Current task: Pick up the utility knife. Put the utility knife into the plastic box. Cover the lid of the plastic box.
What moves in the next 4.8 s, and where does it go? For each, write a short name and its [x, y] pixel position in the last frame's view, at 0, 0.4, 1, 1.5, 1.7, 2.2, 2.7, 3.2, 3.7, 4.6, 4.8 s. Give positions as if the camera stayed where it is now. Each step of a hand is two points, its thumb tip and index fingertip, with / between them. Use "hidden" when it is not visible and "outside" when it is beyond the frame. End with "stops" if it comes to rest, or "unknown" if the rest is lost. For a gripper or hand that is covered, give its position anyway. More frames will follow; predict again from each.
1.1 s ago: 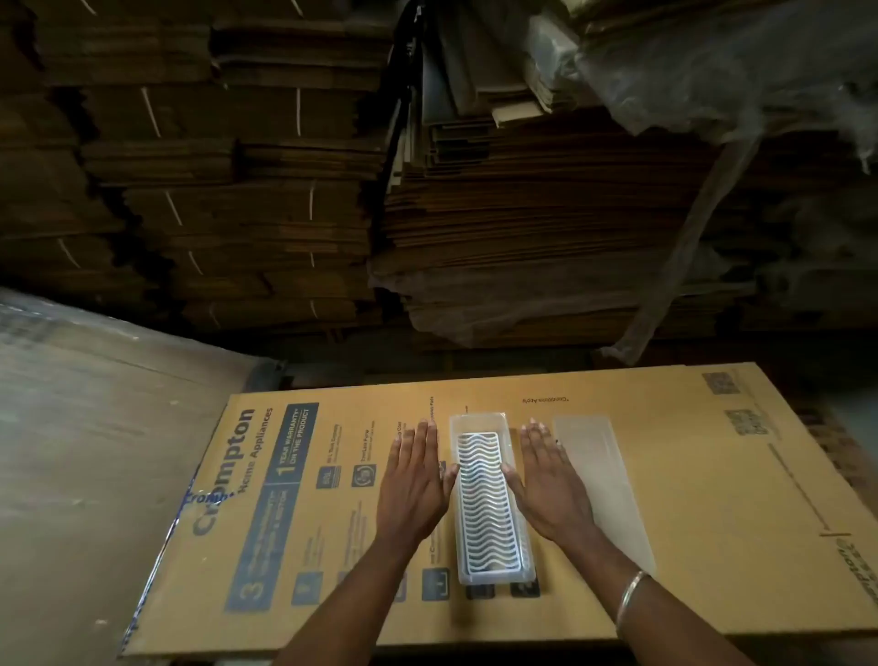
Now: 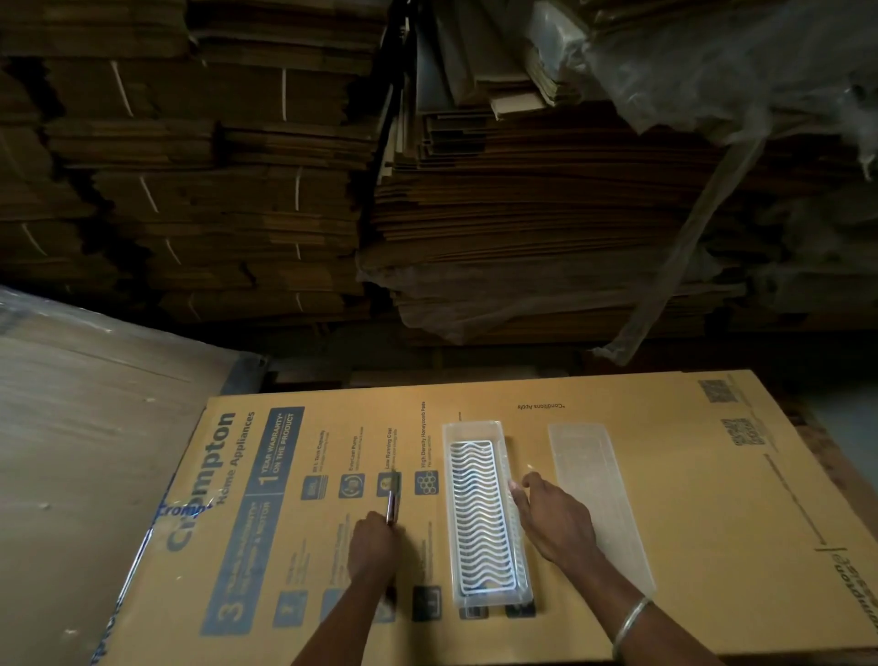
silver and black utility knife: [392, 511] [404, 486] [427, 479] [437, 493] [460, 495] [481, 509] [480, 516] [480, 524] [480, 524] hidden hidden
translucent plastic lid: [601, 505] [601, 505] [601, 505] [601, 505] [601, 505] [601, 505] [601, 505] [601, 505] [588, 511] [479, 511] [482, 511]
left hand: [395, 525]/[386, 530] [409, 480]/[414, 480] [424, 484]/[434, 462] [441, 499]/[451, 475] [460, 484]/[473, 490] [479, 509]/[472, 496] [484, 526]/[470, 494] [456, 506]/[454, 477] [456, 506]/[441, 486] [460, 594]/[455, 528] [458, 598]/[459, 517]
right hand: [513, 480]/[524, 480] [515, 475]/[524, 475] [512, 476]/[520, 478] [515, 483]/[522, 481] [515, 484]/[524, 481] [539, 492]/[547, 495] [555, 497]/[565, 500] [561, 518]/[602, 490] [550, 519]/[596, 480] [442, 525]/[490, 471] [459, 512]/[489, 474]

